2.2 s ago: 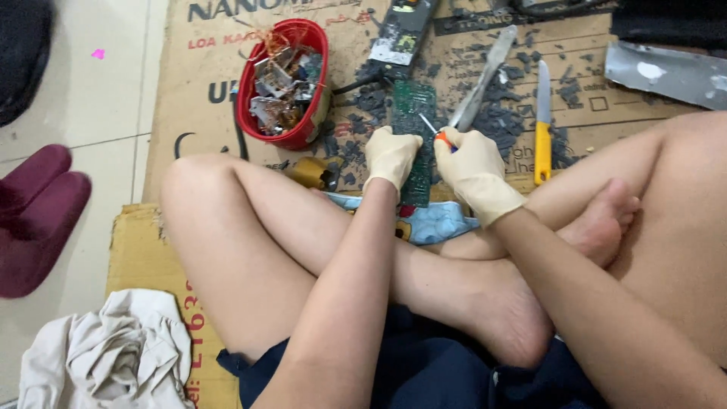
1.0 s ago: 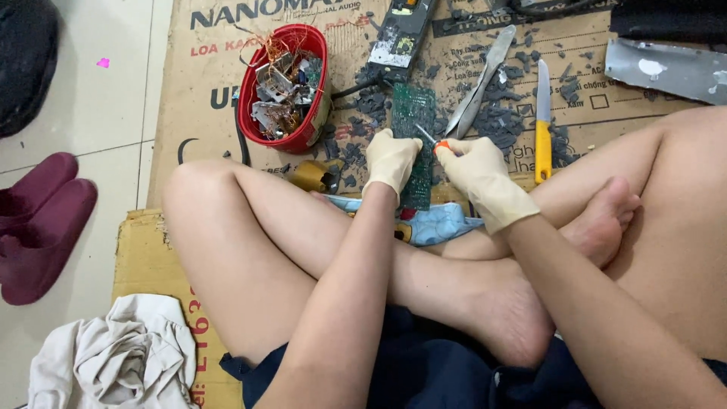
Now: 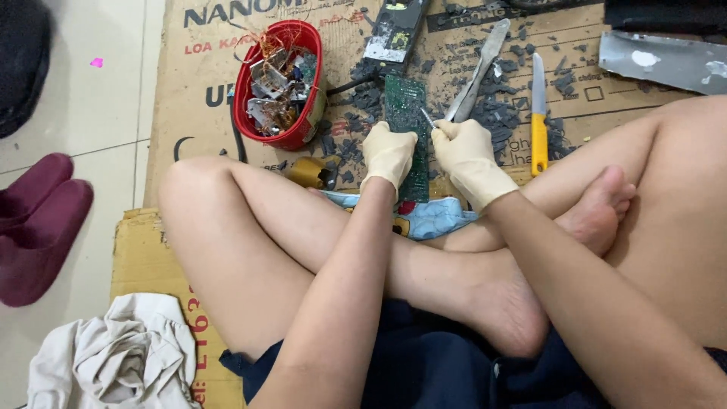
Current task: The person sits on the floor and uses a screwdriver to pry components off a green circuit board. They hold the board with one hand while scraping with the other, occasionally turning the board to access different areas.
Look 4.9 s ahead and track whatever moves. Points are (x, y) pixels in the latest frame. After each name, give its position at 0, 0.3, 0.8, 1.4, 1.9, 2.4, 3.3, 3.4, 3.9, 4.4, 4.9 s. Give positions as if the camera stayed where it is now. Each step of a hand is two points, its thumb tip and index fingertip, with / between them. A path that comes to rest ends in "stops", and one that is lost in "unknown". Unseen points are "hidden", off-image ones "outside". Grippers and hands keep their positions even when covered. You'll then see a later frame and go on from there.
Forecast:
orange and blue screwdriver: (438, 131) (433, 139) (434, 135) (441, 127) (439, 125) (442, 126) (457, 120) (443, 127) (450, 118) (453, 106) (446, 118)
left hand: (417, 142)/(392, 126) (416, 142)/(394, 130) (414, 136)/(397, 131) (426, 143)/(399, 133) (422, 144)/(401, 138) (420, 145)/(405, 141) (419, 145)/(402, 138) (421, 145)/(399, 137) (420, 144)/(396, 135) (421, 146)/(404, 139) (419, 144)/(402, 138)
right hand: (436, 134)/(437, 124) (432, 145)/(434, 135) (434, 140)/(433, 131) (438, 136)/(438, 129) (439, 132)/(441, 127) (446, 121)/(445, 129) (446, 133)/(448, 120) (437, 132)/(438, 119) (443, 123)/(441, 107) (443, 121)/(446, 100) (436, 131)/(439, 108)

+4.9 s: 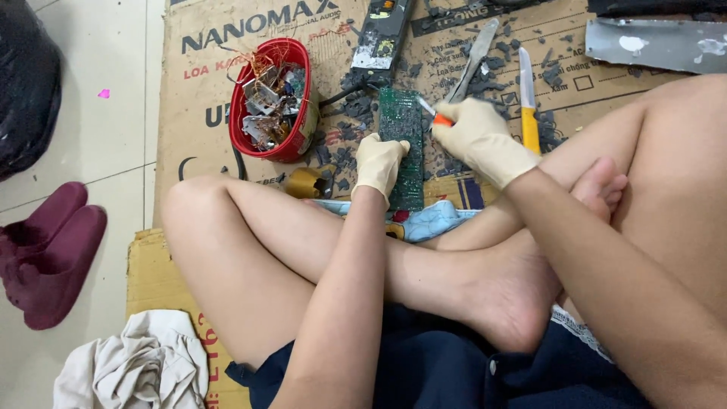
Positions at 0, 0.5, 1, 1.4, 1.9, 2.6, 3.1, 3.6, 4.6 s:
green circuit board: (403, 147) (403, 147) (399, 149) (396, 147) (400, 148) (397, 150) (399, 147) (408, 143) (418, 141)
orange and blue screwdriver: (441, 119) (438, 129) (452, 116) (436, 138) (432, 145) (433, 136) (435, 119) (435, 106) (462, 114)
left hand: (415, 147)/(398, 142) (416, 147)/(390, 140) (411, 149)/(386, 142) (411, 146)/(388, 140) (412, 149)/(386, 139) (413, 154)/(384, 142) (410, 146)/(394, 143) (411, 124)/(382, 132) (416, 144)/(414, 136)
right hand: (431, 133)/(433, 109) (430, 136)/(432, 120) (441, 133)/(445, 113) (430, 147)/(429, 131) (430, 153)/(428, 140) (436, 156)/(439, 137) (430, 136)/(433, 107) (441, 116)/(441, 100) (482, 84)/(488, 104)

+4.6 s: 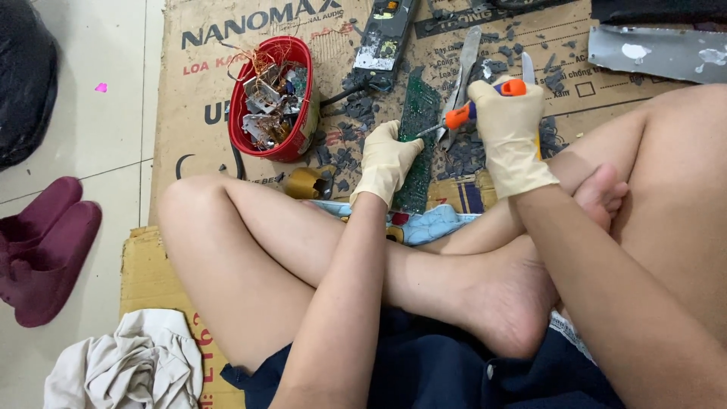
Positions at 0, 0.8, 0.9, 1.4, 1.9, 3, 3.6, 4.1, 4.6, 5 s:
left hand: (415, 145)/(413, 137) (419, 146)/(406, 130) (418, 145)/(405, 129) (412, 142)/(406, 134) (413, 143)/(405, 134) (422, 146)/(406, 127) (422, 145)/(403, 128) (417, 143)/(396, 126) (419, 142)/(399, 125) (415, 148)/(406, 139)
right hand: (481, 85)/(487, 106) (469, 100)/(474, 104) (471, 99)/(475, 102) (479, 89)/(482, 100) (469, 87)/(466, 103) (476, 92)/(482, 94) (473, 96)/(514, 70) (474, 103)/(486, 105) (444, 102)/(447, 100) (433, 116)/(431, 112)

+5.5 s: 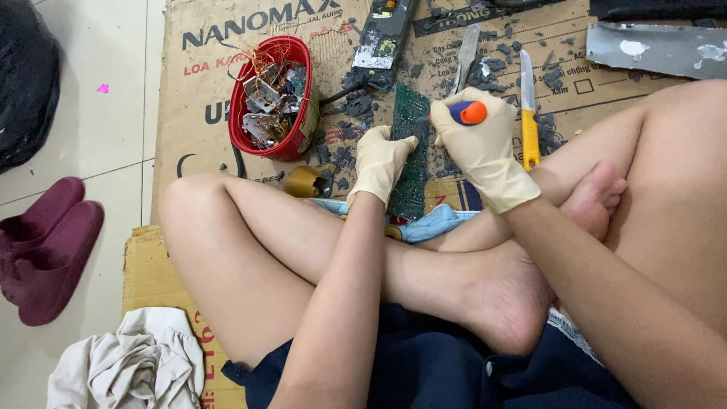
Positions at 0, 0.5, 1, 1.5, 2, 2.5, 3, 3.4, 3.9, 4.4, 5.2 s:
right hand: (431, 111)/(434, 112) (453, 107)/(449, 104) (447, 100)/(448, 97) (434, 118)/(433, 122) (439, 119)/(436, 122) (454, 115)/(448, 117) (454, 118)/(448, 119) (449, 107)/(448, 108) (450, 103)/(445, 101) (447, 105)/(447, 103) (452, 99)/(454, 100)

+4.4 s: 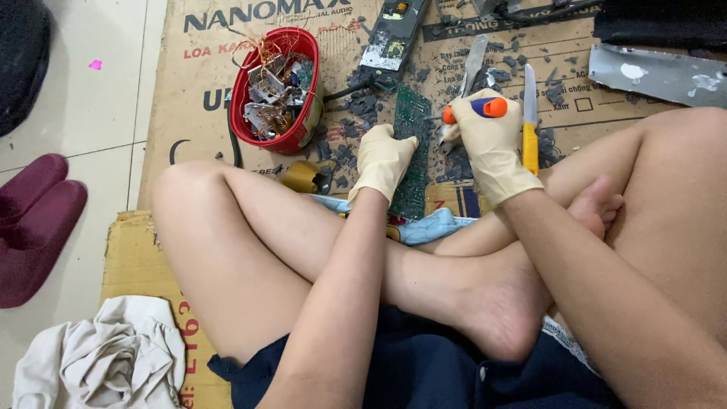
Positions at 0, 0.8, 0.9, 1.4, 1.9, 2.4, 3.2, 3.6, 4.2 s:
orange and blue screwdriver: (465, 111) (466, 118) (475, 105) (464, 104) (464, 118) (465, 126) (460, 130) (461, 126) (468, 137)
right hand: (455, 111)/(454, 110) (461, 106)/(462, 107) (468, 93)/(467, 95) (456, 96)/(457, 96) (456, 109)/(459, 113) (459, 118)/(461, 121) (454, 119)/(457, 123) (454, 114)/(457, 115) (462, 133)/(458, 129)

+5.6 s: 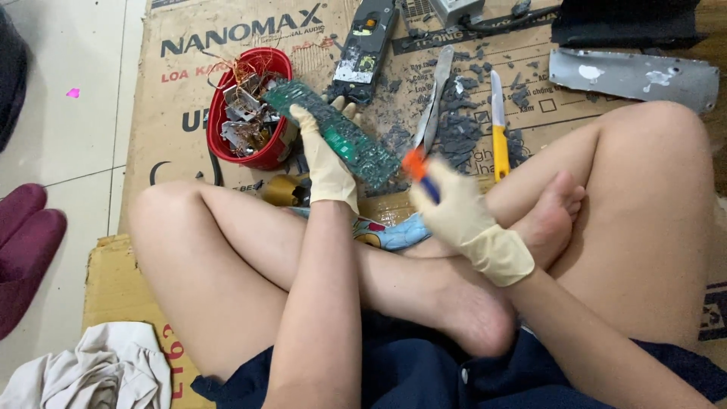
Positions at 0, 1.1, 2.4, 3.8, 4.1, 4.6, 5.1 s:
green circuit board: (333, 133) (371, 107) (372, 102) (384, 102) (387, 105) (390, 100) (390, 107)
orange and blue screwdriver: (420, 174) (433, 135) (440, 179) (440, 171) (425, 173) (403, 168) (427, 188)
left hand: (292, 110)/(323, 97) (347, 110)/(364, 122) (398, 159)/(376, 157) (395, 163)/(378, 158) (384, 153)/(376, 151) (388, 152)/(382, 153) (386, 159)/(395, 158)
right hand: (422, 179)/(424, 154) (411, 135)/(416, 139) (432, 163)/(425, 157) (428, 165)/(434, 148) (417, 175)/(417, 156) (402, 170)/(393, 151) (426, 189)/(421, 176)

